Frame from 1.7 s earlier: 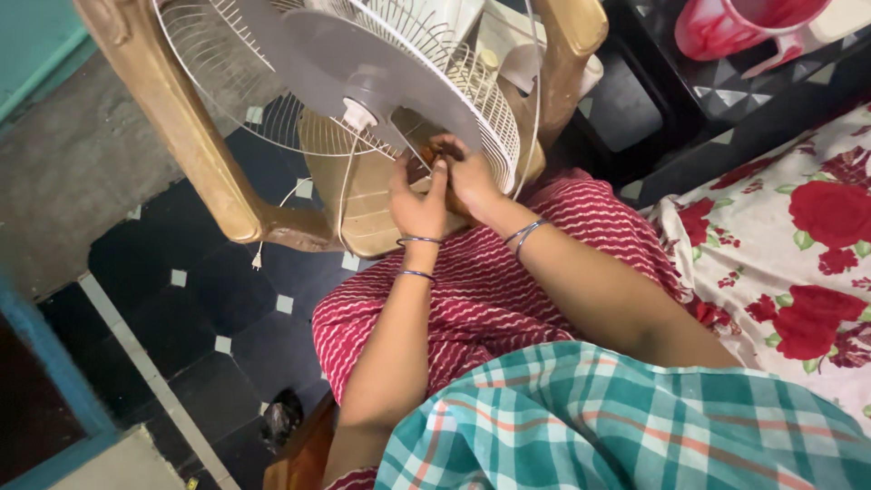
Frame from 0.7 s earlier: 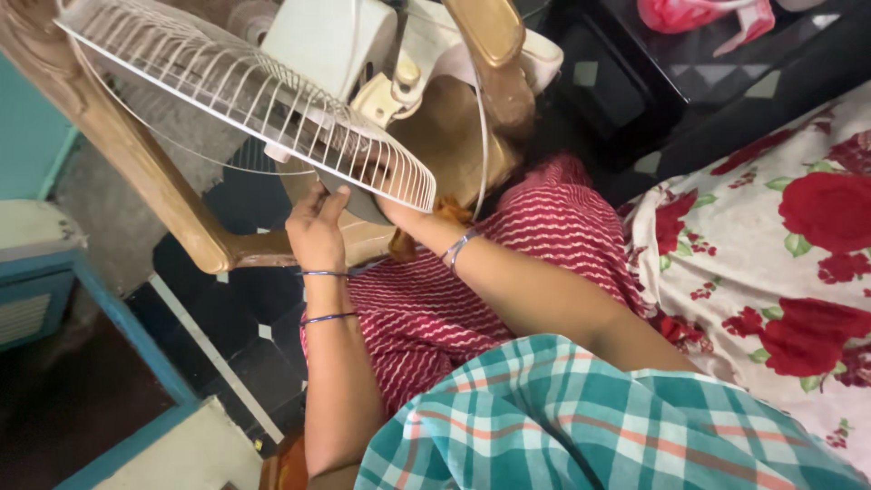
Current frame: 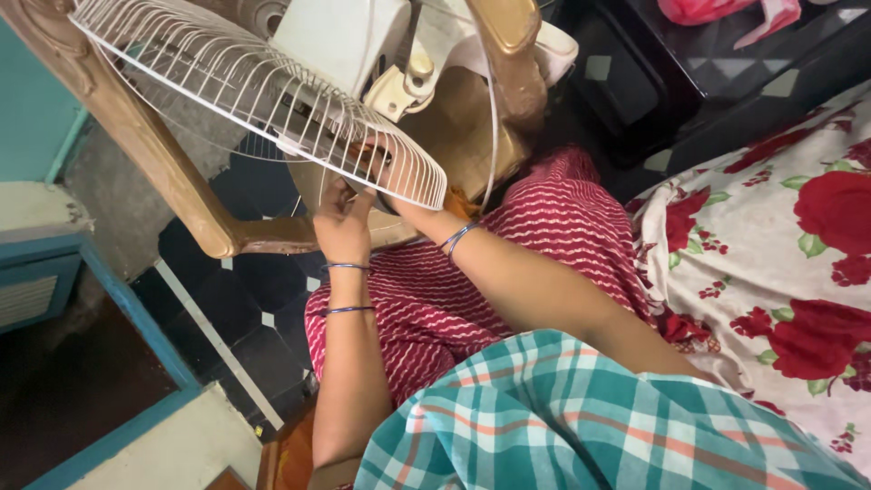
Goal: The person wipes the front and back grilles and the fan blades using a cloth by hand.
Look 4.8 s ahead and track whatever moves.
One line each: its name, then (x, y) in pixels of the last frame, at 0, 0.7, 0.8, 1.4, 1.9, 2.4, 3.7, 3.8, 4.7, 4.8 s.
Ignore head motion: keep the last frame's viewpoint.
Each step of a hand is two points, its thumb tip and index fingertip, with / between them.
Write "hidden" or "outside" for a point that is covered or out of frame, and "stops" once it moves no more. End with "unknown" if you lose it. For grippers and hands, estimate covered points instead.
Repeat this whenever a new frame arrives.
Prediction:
orange cloth: (457, 206) (460, 200) (459, 204) (455, 201) (456, 202) (457, 204) hidden hidden (381, 181) (380, 187)
left hand: (370, 190)/(359, 174) (371, 190)/(363, 179) (369, 191)/(359, 173) (369, 190)/(357, 173) (372, 187)/(360, 172) (374, 192)/(361, 177) (374, 188)/(361, 175) (373, 188)/(360, 174) (355, 172)/(358, 161) (351, 172)/(360, 159)
right hand: (371, 161)/(370, 139) (363, 169)/(352, 154) (370, 167)/(363, 150) (356, 159)/(351, 141) (365, 152)/(361, 146) (365, 161)/(353, 148) (371, 144)/(363, 136) (383, 150)/(379, 144) (392, 195)/(379, 175) (395, 199)/(383, 178)

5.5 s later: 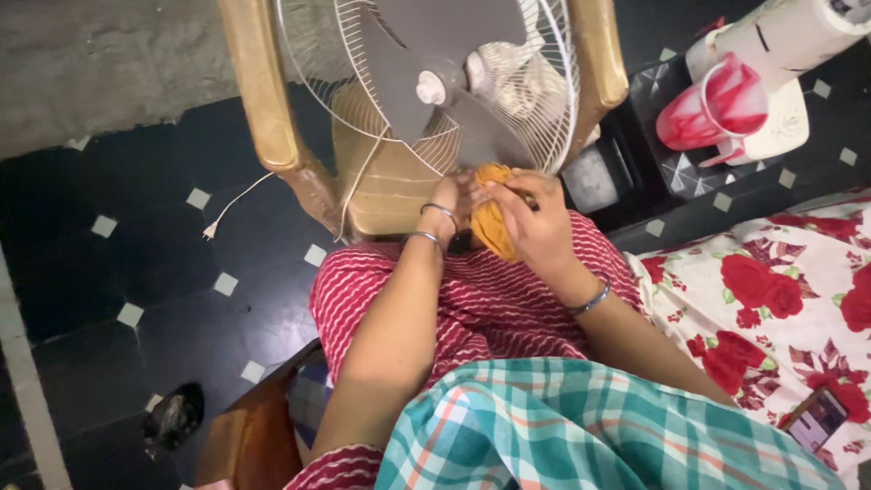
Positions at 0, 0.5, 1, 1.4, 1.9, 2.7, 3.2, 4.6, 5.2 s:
white table fan with grey blades: (463, 75) (472, 53) (466, 52) (469, 57) (469, 56) (468, 70) (462, 70) (470, 71) (457, 75)
orange cloth: (493, 215) (484, 206) (494, 202) (501, 187) (482, 181) (479, 198) (485, 190) (481, 182) (536, 168)
left hand: (467, 173)/(478, 169) (486, 170)/(497, 166) (506, 163)/(521, 157) (497, 171)/(490, 188) (454, 160)/(463, 167) (470, 149)/(474, 136) (483, 152)/(492, 140) (501, 161)/(505, 147) (484, 169)/(489, 153)
right hand: (501, 202)/(493, 186) (487, 156)/(480, 117) (500, 143)/(486, 101) (521, 119)/(505, 74) (514, 138)/(500, 97) (508, 181)/(500, 148) (514, 181)/(488, 151) (484, 141)/(472, 105) (586, 94)/(586, 62)

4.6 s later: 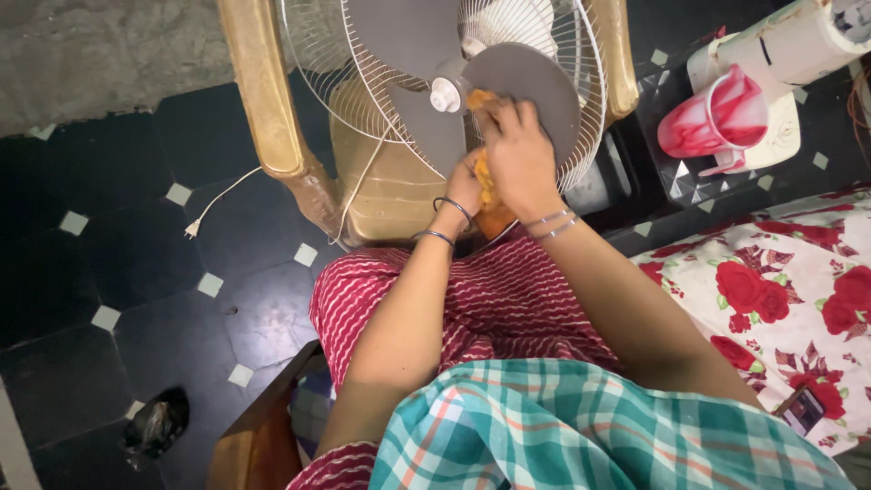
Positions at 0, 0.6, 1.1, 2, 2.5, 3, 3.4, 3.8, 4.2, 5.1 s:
white table fan with grey blades: (474, 76) (464, 80) (487, 74) (441, 95) (414, 101) (407, 109) (414, 101) (419, 86) stops
orange cloth: (487, 184) (545, 170) (518, 183) (447, 222) (409, 240) (446, 245) (460, 183) (422, 134) (411, 126) (414, 123)
left hand: (497, 166)/(501, 152) (482, 172)/(487, 157) (456, 57)/(432, 45) (395, 117)/(286, 61) (342, 121)/(263, 74) (257, 112)/(263, 120) (268, 111)/(268, 119) (262, 108)/(261, 116) (255, 102)/(254, 113) (253, 104)/(253, 110)
right hand: (491, 144)/(481, 109) (594, 102)/(595, 71) (543, 137)/(539, 111) (449, 242)/(447, 227) (421, 251)/(402, 234) (464, 233)/(449, 227) (468, 109)/(455, 105) (432, 118)/(425, 107) (416, 138)/(405, 119) (424, 138)/(409, 117)

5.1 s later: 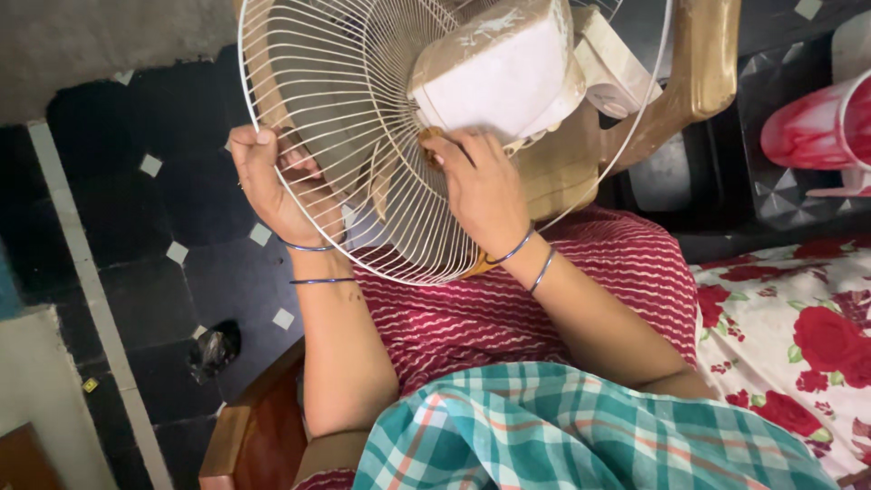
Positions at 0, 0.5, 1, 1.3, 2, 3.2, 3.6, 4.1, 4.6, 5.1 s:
orange cloth: (435, 147) (419, 167) (578, 124) (554, 144) (470, 187) (529, 217) (454, 222) (467, 202) (475, 198) (467, 175)
right hand: (447, 163)/(430, 141) (439, 180)/(418, 156) (636, 64)/(636, 42) (557, 87)/(583, 51) (480, 186)/(459, 158) (533, 204)/(530, 200) (492, 206)/(464, 187) (498, 192)/(469, 176) (496, 173)/(468, 152) (489, 171)/(459, 134)

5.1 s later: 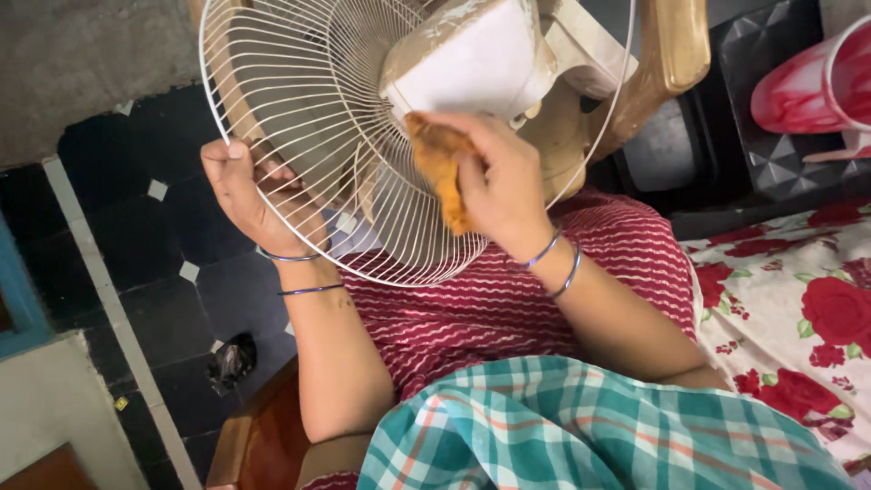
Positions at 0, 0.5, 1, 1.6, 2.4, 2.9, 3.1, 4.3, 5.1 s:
orange cloth: (441, 166) (444, 196) (453, 192) (427, 146) (496, 145) (525, 152) (526, 152) (525, 146) (543, 130)
left hand: (234, 145)/(237, 153) (229, 144)/(234, 154) (228, 142)/(236, 150) (240, 138)/(247, 144) (240, 126)/(244, 132) (231, 121)/(244, 126) (232, 119)/(246, 124) stops
right hand: (460, 160)/(423, 125) (421, 219)/(380, 184) (409, 234)/(371, 211) (442, 163)/(421, 138) (556, 120)/(541, 71) (575, 132)/(583, 148) (563, 150)/(570, 151) (550, 114)/(558, 120) (547, 130)/(545, 88)

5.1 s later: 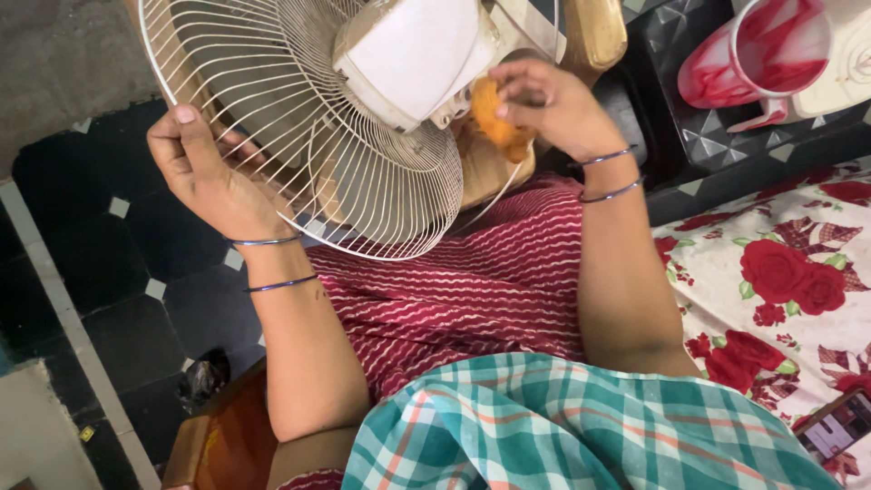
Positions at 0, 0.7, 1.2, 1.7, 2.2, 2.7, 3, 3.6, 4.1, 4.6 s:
white table fan with grey blades: (367, 84) (367, 75) (388, 58) (387, 68) (384, 70) stops
orange cloth: (499, 117) (575, 114) (764, 141) (710, 166) (718, 162) (717, 159) (706, 130) (395, 95) (455, 120) (411, 89)
left hand: (178, 115)/(195, 120) (175, 105)/(191, 114) (200, 88)/(211, 97) (203, 92)/(220, 100) (203, 92)/(219, 98) (200, 95)/(215, 102) (202, 94)/(213, 101) (200, 104)/(216, 110) (192, 105)/(207, 111) (198, 104)/(209, 109)
right hand: (504, 118)/(499, 76) (621, 87)/(642, 72) outside (756, 44)/(747, 48) (769, 50)/(757, 49) (788, 49)/(770, 43) (763, 55)/(736, 29) (402, 100)/(390, 86) (381, 112)/(372, 96) (404, 92)/(397, 75)

